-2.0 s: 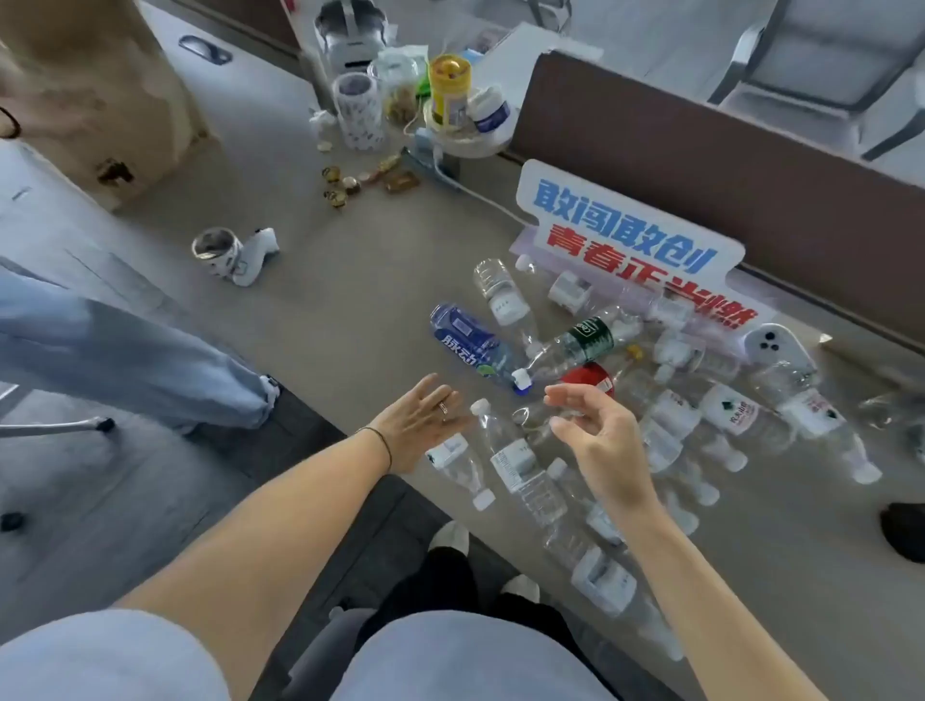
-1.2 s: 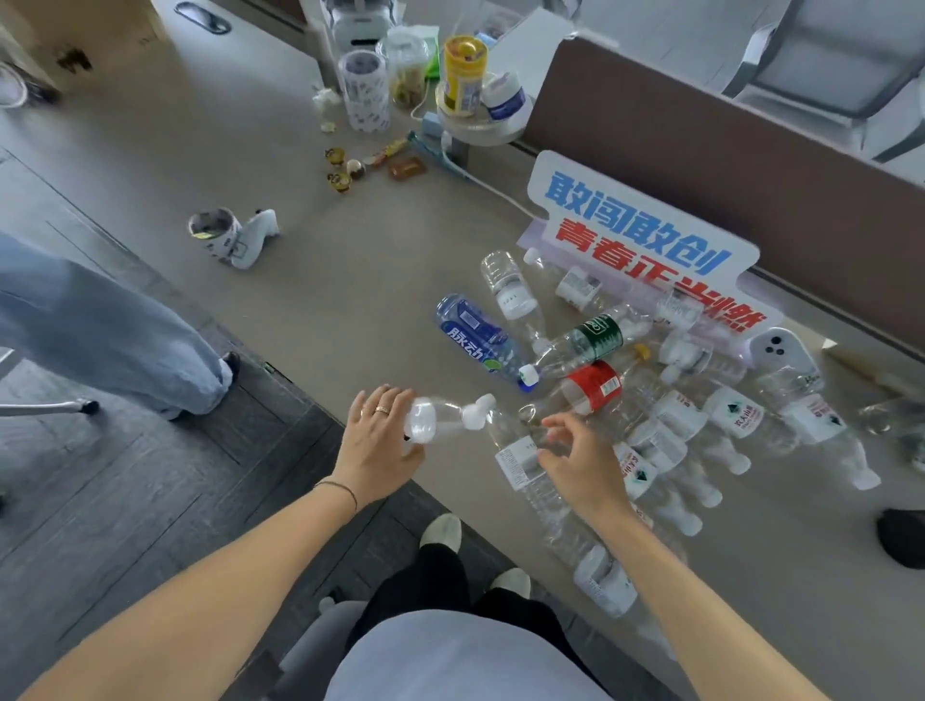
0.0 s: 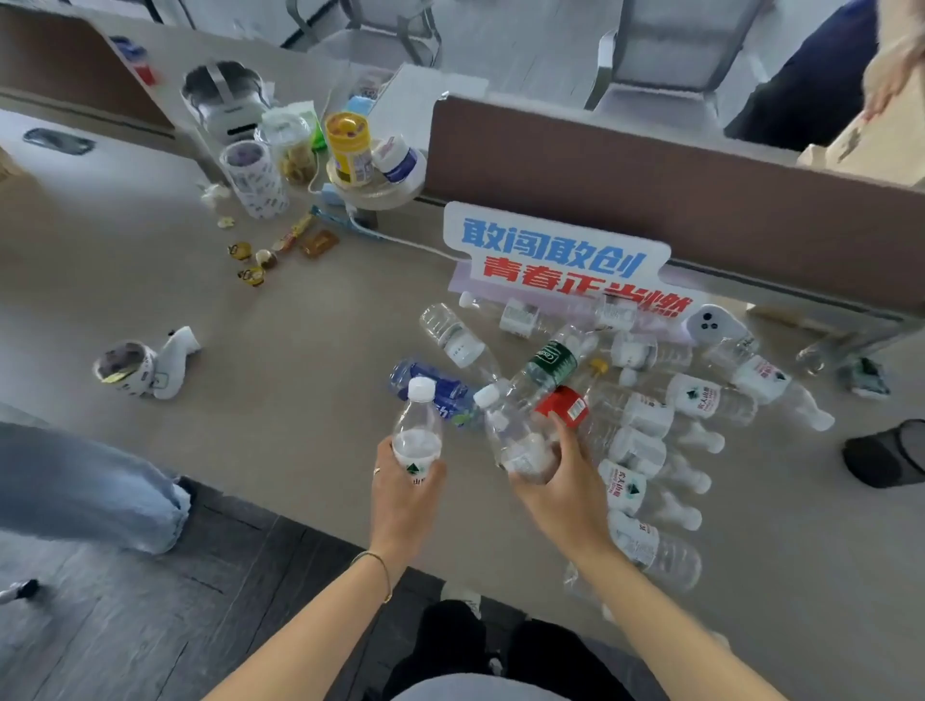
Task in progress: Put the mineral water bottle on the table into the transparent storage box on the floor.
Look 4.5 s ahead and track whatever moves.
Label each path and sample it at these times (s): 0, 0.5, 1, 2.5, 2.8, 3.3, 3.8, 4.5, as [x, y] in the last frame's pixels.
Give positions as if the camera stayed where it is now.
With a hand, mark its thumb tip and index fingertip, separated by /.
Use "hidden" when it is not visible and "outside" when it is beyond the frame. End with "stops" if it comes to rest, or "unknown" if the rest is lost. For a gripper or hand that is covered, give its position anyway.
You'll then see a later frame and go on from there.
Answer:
clear water bottle with white label: [416, 445] [674, 429] outside outside outside stops
clear water bottle with white label: [520, 444] [765, 466] outside [834, 690] stops
left hand: [439, 464]/[417, 441] [708, 472]/[674, 424] outside outside outside outside outside [640, 519]/[644, 485]
right hand: [513, 473]/[549, 412] [788, 506]/[855, 484] outside outside outside outside outside [735, 499]/[710, 477]

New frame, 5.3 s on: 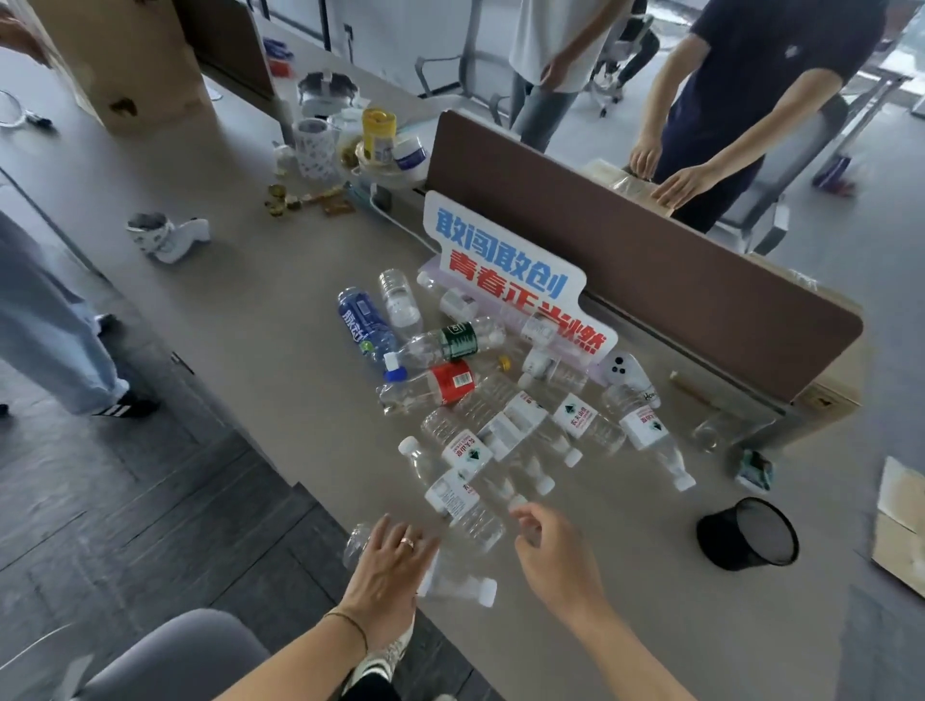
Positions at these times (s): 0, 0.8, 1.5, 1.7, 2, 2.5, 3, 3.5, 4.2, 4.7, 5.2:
clear water bottle with white label: [419, 569] [304, 489] [582, 441] [706, 527] outside outside outside outside hidden hidden hidden
clear water bottle with white label: [452, 496] [418, 497] [701, 487] [864, 628] outside outside outside outside hidden hidden hidden
left hand: [398, 603]/[434, 553] [330, 515]/[306, 497] [592, 479]/[575, 442] [711, 565]/[696, 539] outside outside outside outside [844, 668]/[838, 620] [585, 480]/[594, 447] [452, 459]/[488, 426]
right hand: [524, 535]/[511, 510] [420, 509]/[432, 463] [670, 512]/[712, 491] [816, 630]/[880, 637] outside outside outside outside outside/[912, 673] [670, 511]/[668, 475] [583, 439]/[581, 415]

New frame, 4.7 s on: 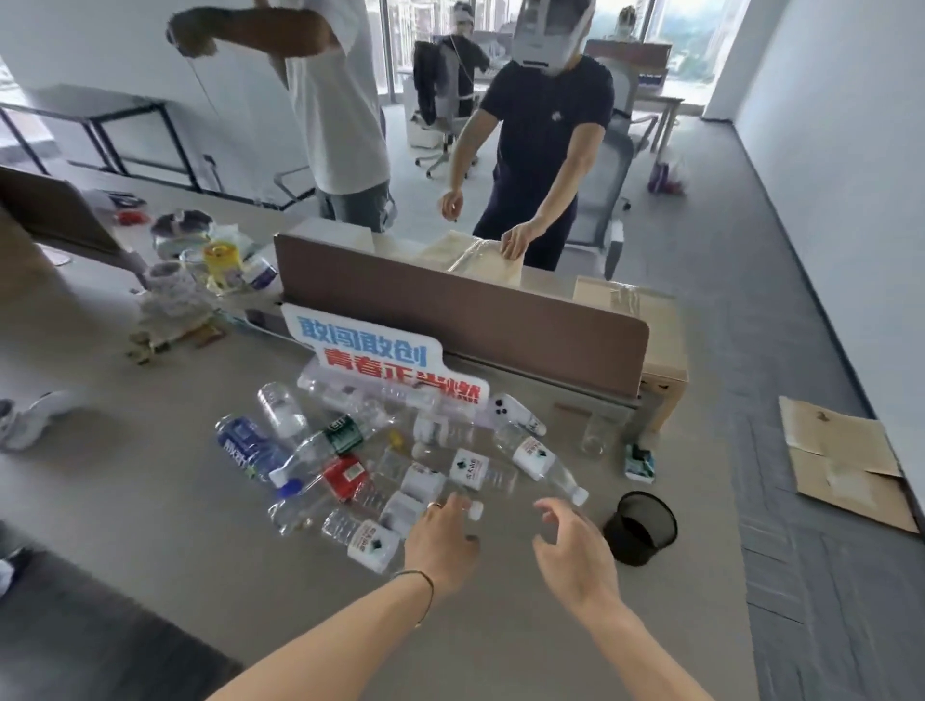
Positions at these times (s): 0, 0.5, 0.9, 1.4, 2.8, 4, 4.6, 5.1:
clear water bottle with white label: [371, 545] [381, 550] [366, 562] [272, 541] outside outside outside hidden
clear water bottle with white label: [400, 513] [400, 513] [400, 513] [403, 526] outside outside hidden hidden
left hand: [467, 536]/[472, 500] [355, 556]/[385, 509] [344, 580]/[358, 545] [288, 565]/[269, 557] outside outside outside outside
right hand: [541, 539]/[535, 505] [459, 496]/[457, 473] [442, 500]/[439, 480] [385, 525]/[391, 497] outside outside outside outside

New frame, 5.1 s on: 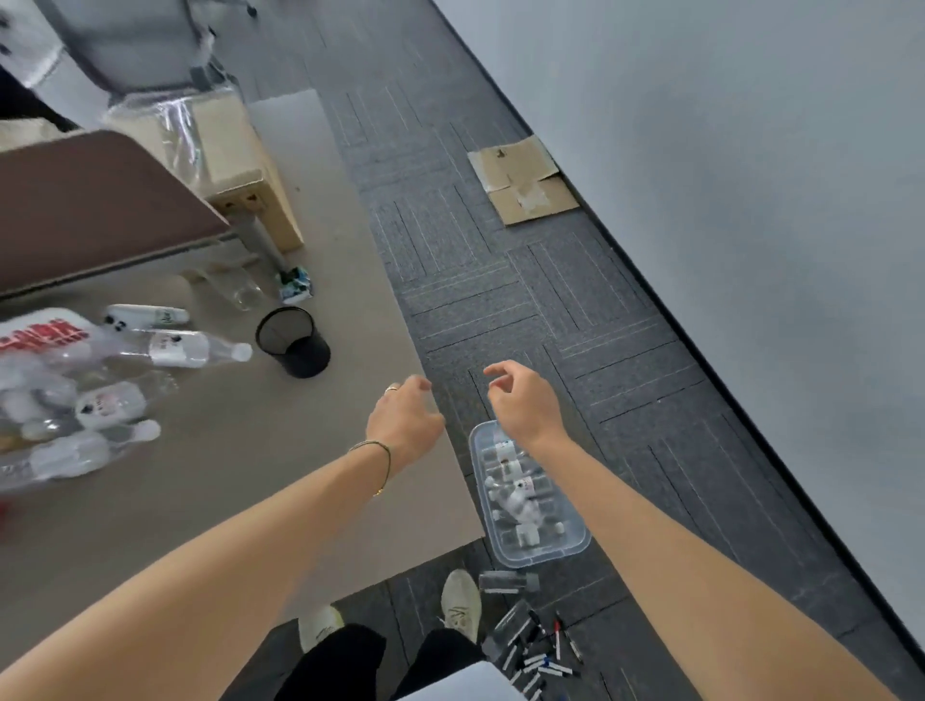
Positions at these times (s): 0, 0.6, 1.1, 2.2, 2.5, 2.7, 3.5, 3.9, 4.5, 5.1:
clear water bottle with white label: [69, 454] [69, 454] [69, 454] outside outside outside [97, 437] [313, 412] [532, 411] [559, 435]
clear water bottle with white label: [110, 405] [110, 405] [110, 405] [98, 403] [114, 407] [113, 412] [187, 363] [432, 370] [602, 458] [575, 489]
left hand: [431, 417]/[429, 386] [120, 463]/[110, 425] [7, 502]/[5, 462] [9, 502]/outside outside outside [118, 459]/[103, 448] [336, 440]/[321, 429] [563, 428]/[535, 427] [572, 461]/[543, 432]
right hand: [496, 390]/[486, 375] [178, 414]/[161, 400] [81, 429]/[71, 419] [93, 393]/[86, 376] [114, 413]/[97, 391] [117, 417]/[96, 389] [167, 398]/[194, 354] [398, 381]/[444, 361] [585, 445]/[607, 454] [618, 490]/[621, 483]

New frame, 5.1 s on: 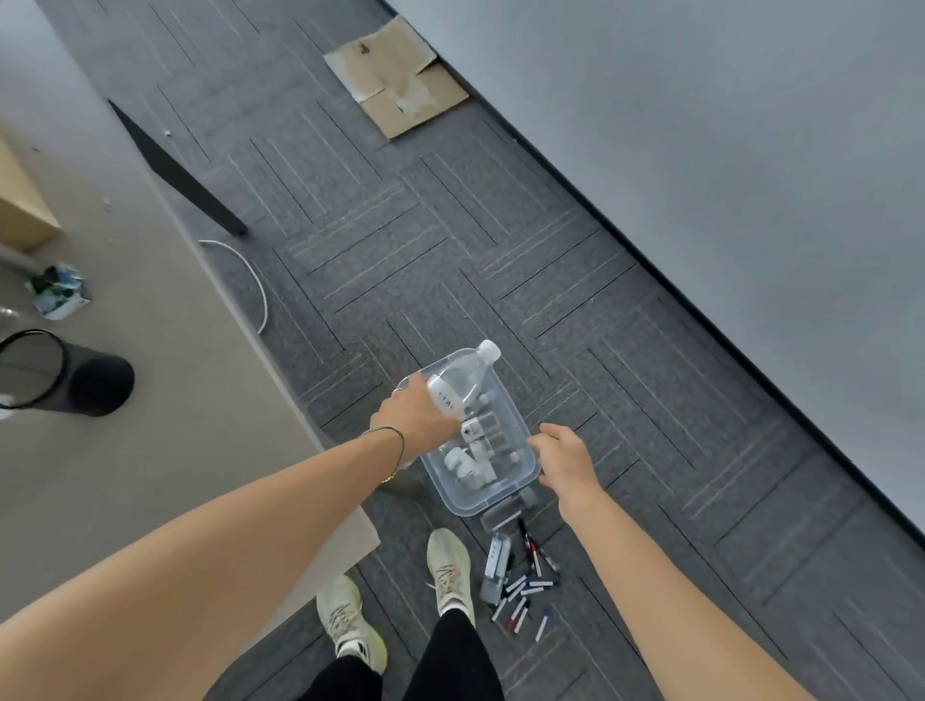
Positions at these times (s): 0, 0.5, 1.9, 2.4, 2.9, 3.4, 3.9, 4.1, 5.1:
clear water bottle with white label: [447, 396] [453, 418] hidden hidden hidden hidden hidden hidden hidden
cola bottle with red label and yellow cap: outside outside outside outside outside outside outside outside [287, 404]
blue drink bottle: outside outside outside outside outside outside outside outside [416, 366]
left hand: [465, 425]/[431, 396] [432, 389]/[427, 351] outside outside outside outside outside outside [234, 438]/[191, 430]
right hand: [530, 439]/[536, 426] [524, 418]/[519, 401] outside outside outside outside outside outside [302, 366]/[347, 351]

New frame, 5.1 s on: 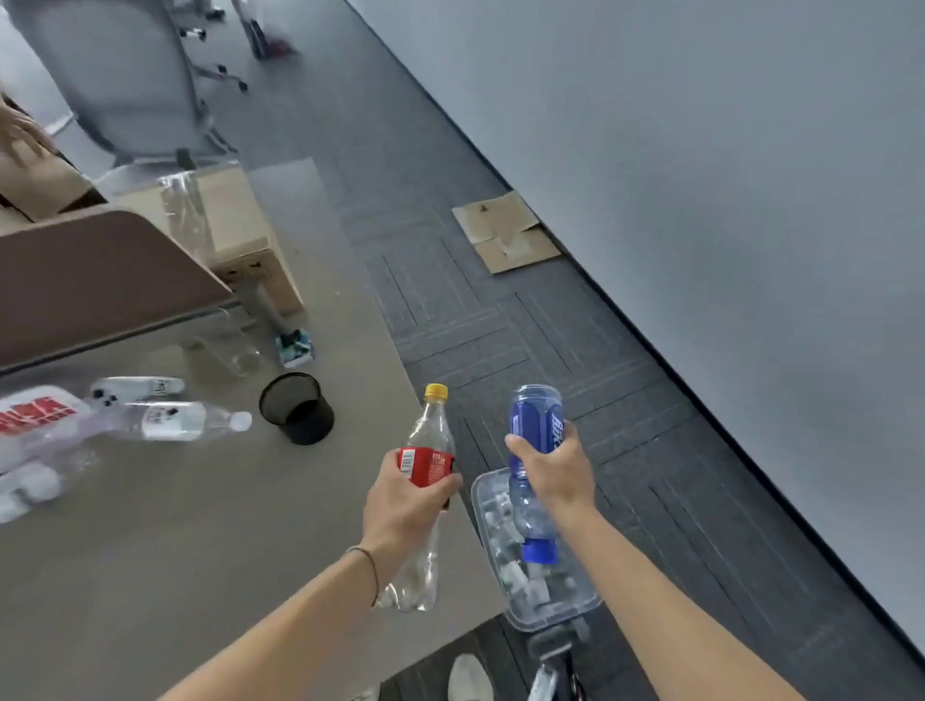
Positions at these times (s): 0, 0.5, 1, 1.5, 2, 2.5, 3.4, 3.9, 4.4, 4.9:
cola bottle with red label and yellow cap: [425, 468] [494, 478] [515, 473] [564, 528] [550, 562] [550, 562] hidden hidden hidden hidden
blue drink bottle: [536, 460] [579, 533] [537, 553] [537, 553] [537, 553] [537, 553] hidden hidden hidden hidden
left hand: [461, 477]/[427, 464] [561, 482]/[522, 460] [588, 475]/[552, 452] [602, 497]/[580, 463] [567, 490]/[552, 460] [382, 473]/[369, 440] outside outside outside outside
right hand: [510, 436]/[535, 432] [585, 501]/[609, 503] [634, 520]/[639, 512] [660, 531]/[654, 517] [634, 506]/[623, 495] [423, 443]/[409, 442] [30, 513]/[6, 518] [32, 512]/[11, 519] outside outside

